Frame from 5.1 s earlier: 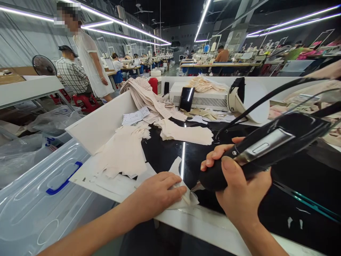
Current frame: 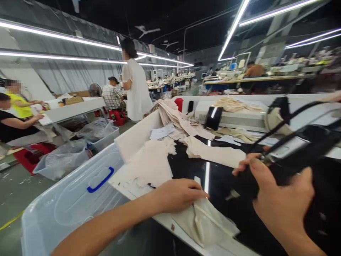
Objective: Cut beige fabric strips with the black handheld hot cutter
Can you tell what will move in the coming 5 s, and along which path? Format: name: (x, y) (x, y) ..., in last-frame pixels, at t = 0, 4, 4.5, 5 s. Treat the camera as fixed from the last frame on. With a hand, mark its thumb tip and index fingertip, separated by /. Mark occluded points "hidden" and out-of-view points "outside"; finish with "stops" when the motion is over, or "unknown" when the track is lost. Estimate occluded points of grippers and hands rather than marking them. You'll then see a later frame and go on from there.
black handheld hot cutter: (290, 158) outside stops
beige fabric piece: (202, 219) (191, 248) (185, 245) (182, 248)
teal thread snips: hidden hidden (221, 242) (215, 248)
left hand: (197, 199)/(208, 198) outside/(206, 250) outside/(201, 251) outside/(199, 253)

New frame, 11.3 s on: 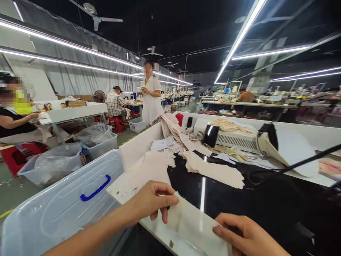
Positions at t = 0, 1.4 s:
beige fabric piece: (192, 228) (205, 168)
left hand: (185, 201)/(177, 204) (191, 151)/(194, 152)
right hand: (206, 220)/(213, 236) (232, 179)/(218, 170)

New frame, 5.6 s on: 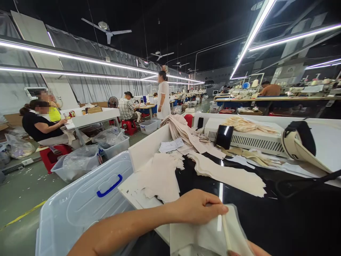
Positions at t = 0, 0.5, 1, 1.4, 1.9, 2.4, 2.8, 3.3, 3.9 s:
black handheld hot cutter: hidden outside outside outside (316, 177) (314, 176) (311, 176) stops
beige fabric piece: (210, 233) (235, 247) (242, 255) outside outside outside outside outside outside
left hand: (228, 209)/(220, 218) (238, 247)/(236, 246) (241, 247)/(250, 250) (252, 255)/(253, 248) (259, 255)/(259, 249) (258, 253)/(260, 249) (255, 251)/(259, 248) (256, 251)/(255, 245) (249, 247)/(251, 248)

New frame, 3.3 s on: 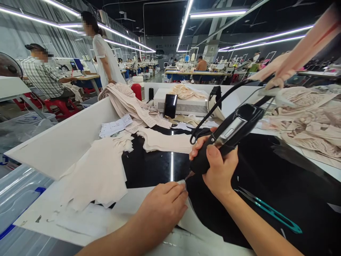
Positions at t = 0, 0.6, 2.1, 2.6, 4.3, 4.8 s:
black handheld hot cutter: (228, 135) (227, 136) (225, 137) (223, 138) hidden (287, 169)
beige fabric piece: (184, 219) (183, 219) (182, 219) (182, 218) (163, 189) (158, 193)
left hand: (189, 202)/(189, 194) (185, 201)/(186, 197) (185, 199)/(188, 194) (186, 199)/(189, 194) (175, 203)/(176, 198) (191, 222)/(191, 211)

